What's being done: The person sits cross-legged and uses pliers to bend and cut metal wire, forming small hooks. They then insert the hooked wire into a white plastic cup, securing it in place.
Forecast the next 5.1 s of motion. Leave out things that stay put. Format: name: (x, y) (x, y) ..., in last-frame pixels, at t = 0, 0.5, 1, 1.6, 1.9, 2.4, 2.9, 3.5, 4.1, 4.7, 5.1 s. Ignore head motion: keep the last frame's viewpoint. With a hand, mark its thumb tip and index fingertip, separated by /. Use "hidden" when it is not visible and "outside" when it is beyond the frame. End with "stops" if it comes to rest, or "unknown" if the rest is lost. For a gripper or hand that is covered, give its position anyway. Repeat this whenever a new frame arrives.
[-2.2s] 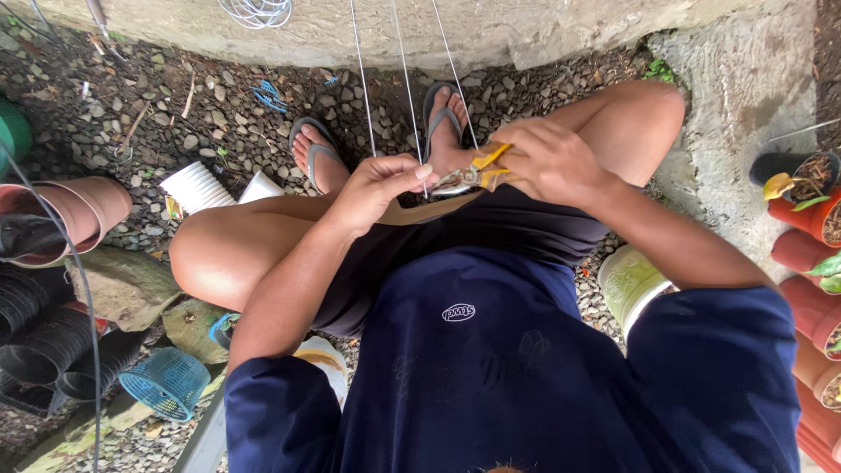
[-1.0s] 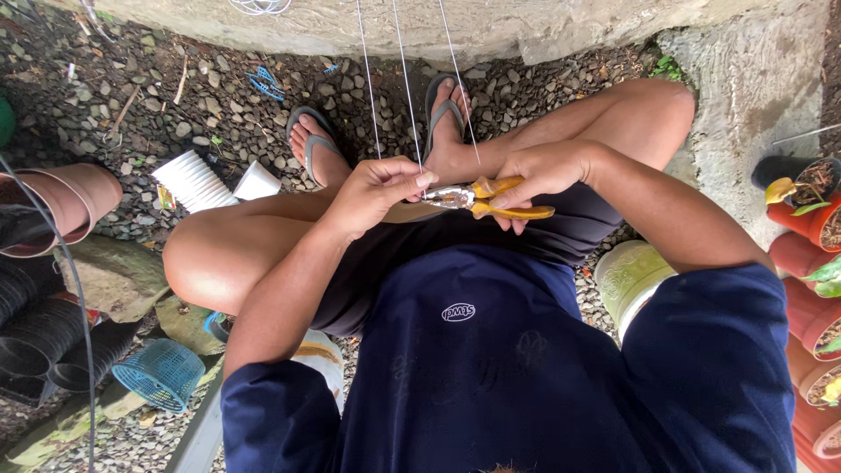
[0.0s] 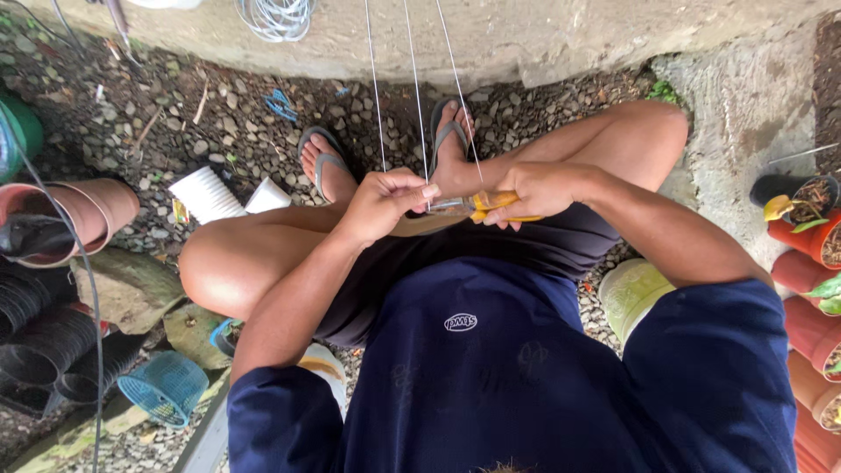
yellow-handled pliers: (486, 205) (496, 185) outside outside stops
three-strand metal wire hanger: (417, 95) (410, 82) (393, 27) (401, 36) (399, 28) (390, 36) (363, 38) (375, 14) (342, 11) outside outside
left hand: (431, 192)/(434, 191) (426, 184)/(432, 188) (424, 183)/(429, 176) (428, 184)/(435, 179) (432, 182)/(436, 178) (436, 182)/(441, 177) (442, 184)/(450, 178) (446, 187)/(454, 179) (450, 182)/(458, 175) (440, 187)/(448, 178) (416, 165)/(421, 155)
right hand: (491, 222)/(496, 225) (505, 204)/(506, 205) outside (474, 99)/(491, 88) (435, 133)/(424, 132) (394, 124)/(364, 154) (351, 142)/(344, 180) (346, 129)/(332, 171) (317, 137)/(287, 169) (429, 116)/(423, 151) (492, 104)/(478, 118)

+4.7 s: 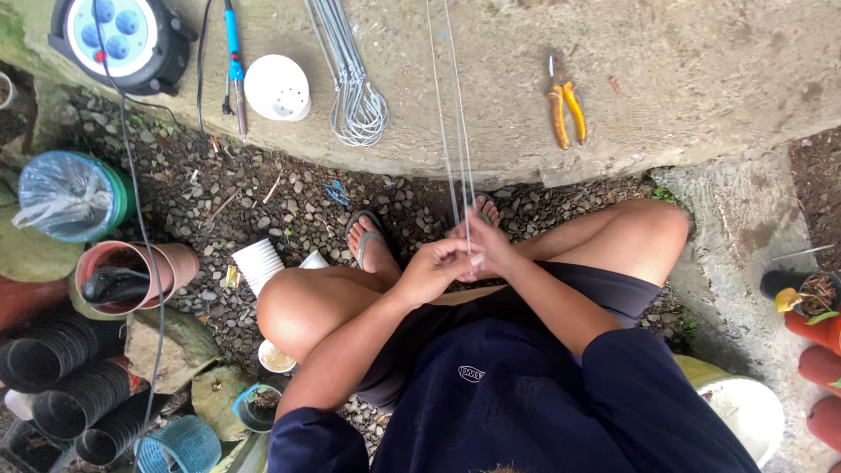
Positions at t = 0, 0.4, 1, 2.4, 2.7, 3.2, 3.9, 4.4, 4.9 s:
yellow-handled pliers: (562, 96) (562, 96) (562, 96) hidden (586, 157) (558, 253) (545, 250) stops
three-strand metal wire hanger: (455, 118) (468, 114) (469, 129) (467, 179) (470, 177) (472, 184) (476, 192) stops
left hand: (475, 260)/(482, 254) (454, 244)/(458, 236) (433, 212)/(430, 206) (475, 232)/(487, 233) (479, 236)/(488, 229) (482, 237)/(491, 238) (487, 242)/(493, 243) stops
right hand: (467, 206)/(461, 233) (519, 199)/(508, 209) (476, 193)/(464, 204) (572, 112)/(581, 130) (582, 158)/(578, 148) (571, 277)/(573, 272) (557, 273)/(553, 264) (555, 270)/(549, 260) (553, 269)/(545, 258)

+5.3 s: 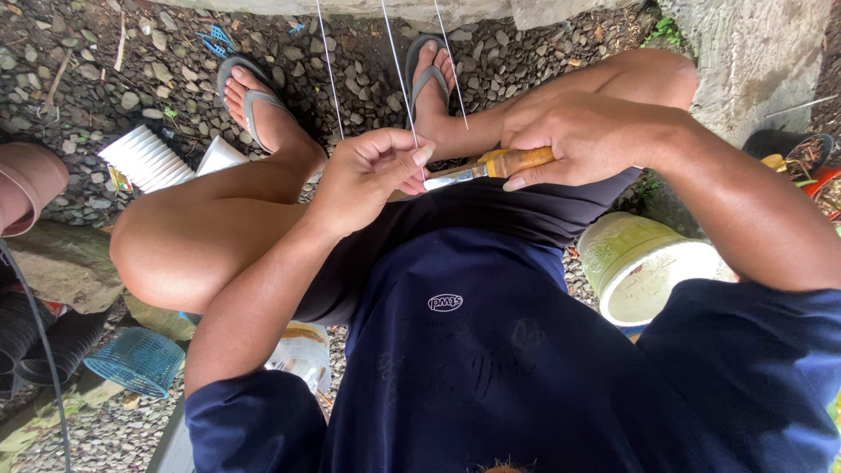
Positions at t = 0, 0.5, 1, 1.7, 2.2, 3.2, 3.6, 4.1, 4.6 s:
yellow-handled pliers: (499, 164) (499, 170) (496, 178) (499, 184) (501, 177) (486, 167) (484, 187) (475, 175) (483, 178)
three-strand metal wire hanger: (399, 74) (400, 68) (400, 57) (403, 51) (409, 48) (389, 59) stops
left hand: (422, 152)/(430, 151) (425, 154)/(430, 154) (426, 158)/(432, 153) (430, 161)/(436, 159) (431, 163)/(439, 161) (415, 157)/(422, 153) (416, 159)/(421, 154) (408, 161)/(414, 156) (409, 164)/(415, 156)
right hand: (513, 191)/(517, 170) (512, 189)/(518, 158) (511, 198)/(511, 175) (506, 180)/(509, 154) (504, 160)/(514, 132) (500, 178)/(503, 157) (500, 198)/(485, 205) (488, 185)/(490, 200) (494, 186)/(492, 204)

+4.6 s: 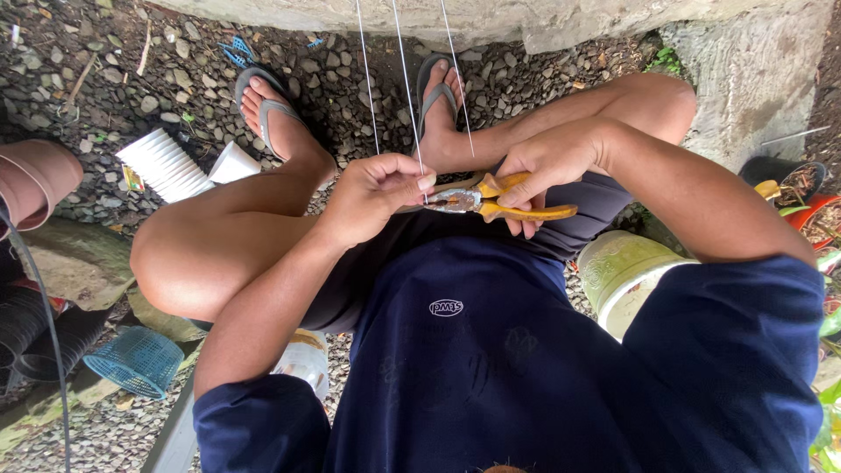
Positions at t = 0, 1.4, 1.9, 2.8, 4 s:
yellow-handled pliers: (494, 200) (486, 196) outside outside outside
three-strand metal wire hanger: (406, 84) (406, 85) (401, 49) (394, 18) outside
left hand: (422, 182)/(428, 175) (424, 176)/(426, 175) (427, 180)/(429, 168) (438, 185)/(437, 161) (373, 118)/(375, 90)
right hand: (502, 206)/(499, 222) (489, 217)/(492, 217) (552, 8)/(571, 11) (416, 93)/(401, 97) (442, 45)/(451, 43)

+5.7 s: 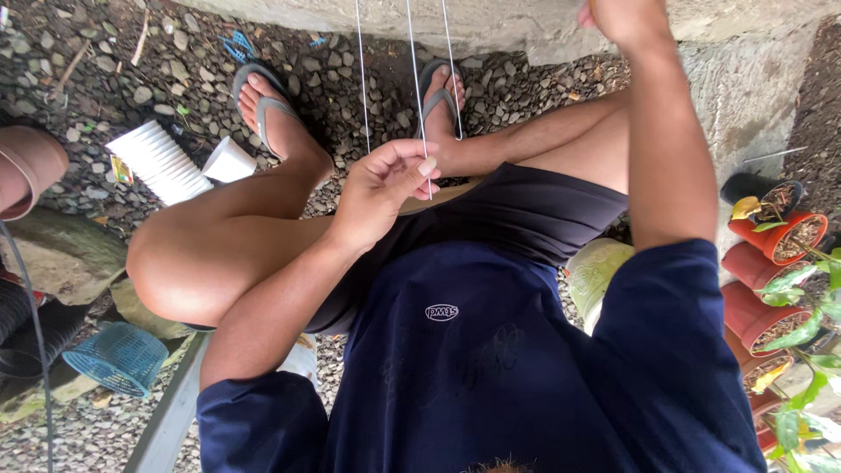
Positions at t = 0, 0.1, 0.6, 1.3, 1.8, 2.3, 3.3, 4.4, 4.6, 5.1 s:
yellow-handled pliers: hidden (598, 20) (507, 194) (501, 189) (502, 191) (500, 190) (502, 196) (505, 197) (497, 209) (492, 202)
three-strand metal wire hanger: (417, 81) (418, 83) (425, 95) (428, 97) (426, 95) (426, 94) (433, 95) (422, 97) (419, 100) (421, 105)
left hand: (426, 166)/(434, 151) (428, 168)/(436, 152) (436, 168)/(440, 164) (441, 174)/(440, 177) (440, 173)/(438, 176) (440, 173)/(438, 176) (443, 177)/(444, 180) (435, 174)/(435, 177) (433, 177)/(433, 181) (430, 185)/(432, 186)

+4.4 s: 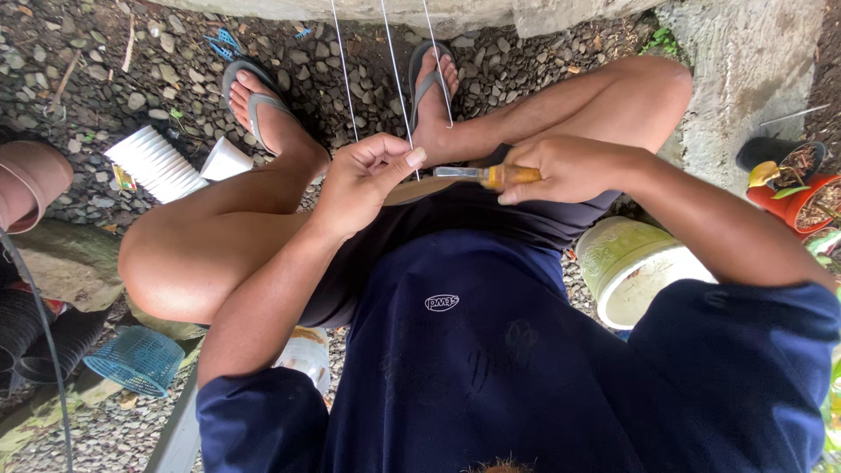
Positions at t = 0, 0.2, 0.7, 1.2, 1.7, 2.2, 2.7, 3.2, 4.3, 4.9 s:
yellow-handled pliers: (494, 176) (484, 190) (479, 184) (486, 187) (487, 187) (485, 186) (487, 183) (500, 179) outside outside
three-strand metal wire hanger: (397, 76) (394, 80) (397, 86) (400, 86) (402, 85) (404, 84) (408, 85) (392, 77) outside outside
left hand: (416, 157)/(418, 160) (415, 160)/(416, 164) (413, 169)/(417, 170) (417, 173)/(421, 173) (418, 173)/(422, 175) (419, 171)/(419, 175) (423, 172)/(421, 177) (416, 167)/(418, 171) (431, 179)/(429, 164) outside
right hand: (505, 201)/(514, 193) (499, 204)/(509, 214) (491, 194)/(524, 204) (497, 193)/(537, 200) (497, 211)/(523, 216) (495, 215)/(514, 210) (496, 212)/(515, 203) (503, 193)/(507, 193) (422, 150)/(412, 140) (419, 137)/(410, 126)

